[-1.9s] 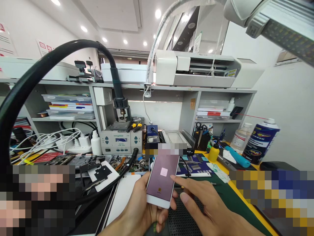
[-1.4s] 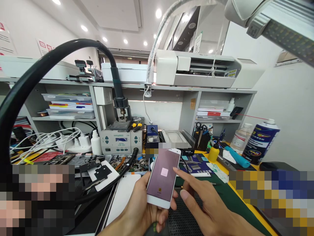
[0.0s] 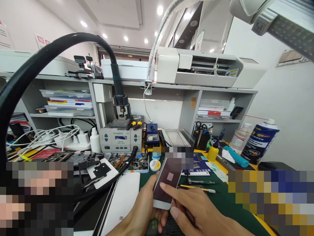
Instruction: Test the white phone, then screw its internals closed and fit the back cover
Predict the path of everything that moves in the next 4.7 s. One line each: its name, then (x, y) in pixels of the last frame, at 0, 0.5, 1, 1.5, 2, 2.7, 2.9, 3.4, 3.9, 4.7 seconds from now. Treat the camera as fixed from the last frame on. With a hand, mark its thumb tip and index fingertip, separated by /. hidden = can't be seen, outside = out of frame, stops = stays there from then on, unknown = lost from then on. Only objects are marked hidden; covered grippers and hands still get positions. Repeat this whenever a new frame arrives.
left hand: (159, 173)/(176, 193) (158, 174)/(176, 197) (159, 174)/(174, 196) (159, 173)/(176, 190) (158, 173)/(175, 197) (158, 172)/(174, 207) (159, 172)/(174, 206) (159, 174)/(175, 188) (159, 174)/(175, 193) (160, 173)/(173, 194)

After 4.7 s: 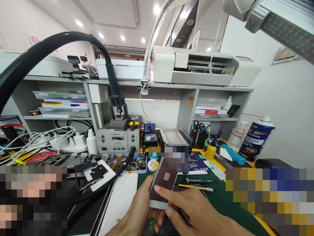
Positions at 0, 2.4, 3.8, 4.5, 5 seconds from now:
white smartphone: (164, 181) (173, 170) (177, 179) (181, 180) (185, 178)
left hand: (157, 173)/(170, 194) (169, 177)/(171, 194) (181, 210)/(173, 195) (162, 164)/(176, 189) (161, 156)/(202, 184)
right hand: (170, 214)/(155, 190) (175, 171)/(168, 167) (178, 171)/(172, 179) unknown

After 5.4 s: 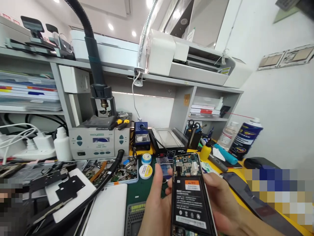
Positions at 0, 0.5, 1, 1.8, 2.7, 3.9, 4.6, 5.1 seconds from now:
white smartphone: (190, 195) (180, 188) (188, 185) (191, 192) (190, 192) (172, 180) stops
left hand: (159, 164)/(183, 175) (189, 183)/(192, 182) (173, 202)/(168, 170) (184, 198)/(170, 178) (173, 173)/(180, 181) (162, 164)/(178, 169) (161, 163)/(174, 166) (158, 162)/(173, 165)
right hand: (200, 174)/(178, 173) (194, 171)/(173, 173) (192, 205)/(173, 164) (197, 157)/(176, 169) (199, 157)/(174, 166) (186, 212)/(168, 172) (178, 221)/(165, 176) (176, 218)/(166, 174)

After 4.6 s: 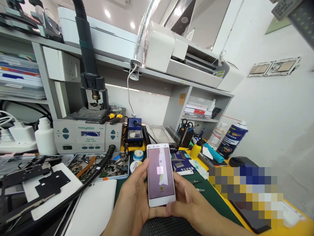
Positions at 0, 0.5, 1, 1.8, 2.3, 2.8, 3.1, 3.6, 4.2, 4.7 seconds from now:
left hand: (153, 159)/(165, 162) (150, 158)/(164, 161) (153, 164)/(166, 161) (154, 162)/(169, 162) (152, 161)/(168, 163) (152, 162)/(172, 172) (170, 173)/(168, 171) (165, 172)/(167, 172) (156, 162)/(165, 176) (160, 168)/(166, 175)
right hand: (166, 215)/(155, 172) (164, 212)/(156, 170) (159, 203)/(158, 172) (161, 210)/(159, 169) (163, 200)/(158, 171) (168, 190)/(159, 170) (169, 189)/(159, 170) (167, 197)/(158, 169) (165, 199)/(157, 174) (166, 196)/(156, 174)

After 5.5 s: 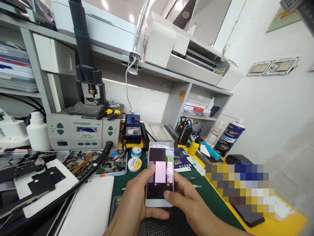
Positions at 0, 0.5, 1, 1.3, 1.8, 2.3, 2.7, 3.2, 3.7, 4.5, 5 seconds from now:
white smartphone: (160, 174) (161, 173) (160, 173) (160, 174) (160, 174) (165, 172) (162, 173) (162, 173) (162, 173) (166, 178) (171, 182)
left hand: (158, 164)/(166, 172) (155, 162)/(168, 172) (158, 163)/(166, 172) (157, 163)/(166, 170) (154, 161)/(166, 172) (155, 161)/(166, 164) (152, 159)/(167, 164) (150, 158)/(166, 163) (151, 157)/(166, 165) (155, 161)/(171, 175) (160, 164)/(175, 180)
right hand: (163, 191)/(155, 169) (163, 193)/(155, 169) (167, 198)/(156, 169) (167, 192)/(156, 168) (166, 209)/(154, 170) (158, 202)/(159, 165) (160, 204)/(158, 169) (161, 206)/(157, 168) (161, 208)/(158, 171) (175, 170)/(165, 159) (185, 159)/(173, 159)

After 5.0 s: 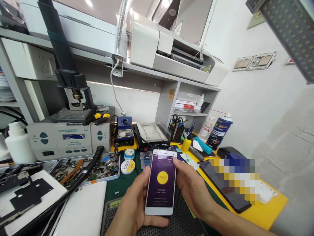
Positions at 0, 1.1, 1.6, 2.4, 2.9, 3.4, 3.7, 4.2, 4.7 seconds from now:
left hand: (150, 164)/(167, 178) (148, 165)/(164, 174) (148, 165)/(165, 175) (149, 164)/(165, 175) (145, 162)/(164, 170) (145, 162)/(164, 171) (147, 163)/(165, 173) (148, 164)/(165, 175) (149, 165)/(166, 175)
right hand: (173, 157)/(162, 158) (161, 171)/(155, 160) (167, 169)/(158, 161) (161, 174)/(156, 163) (162, 184)/(157, 163) (164, 185)/(156, 161) (161, 174)/(156, 163) (165, 176)/(158, 165) (162, 171)/(156, 163)

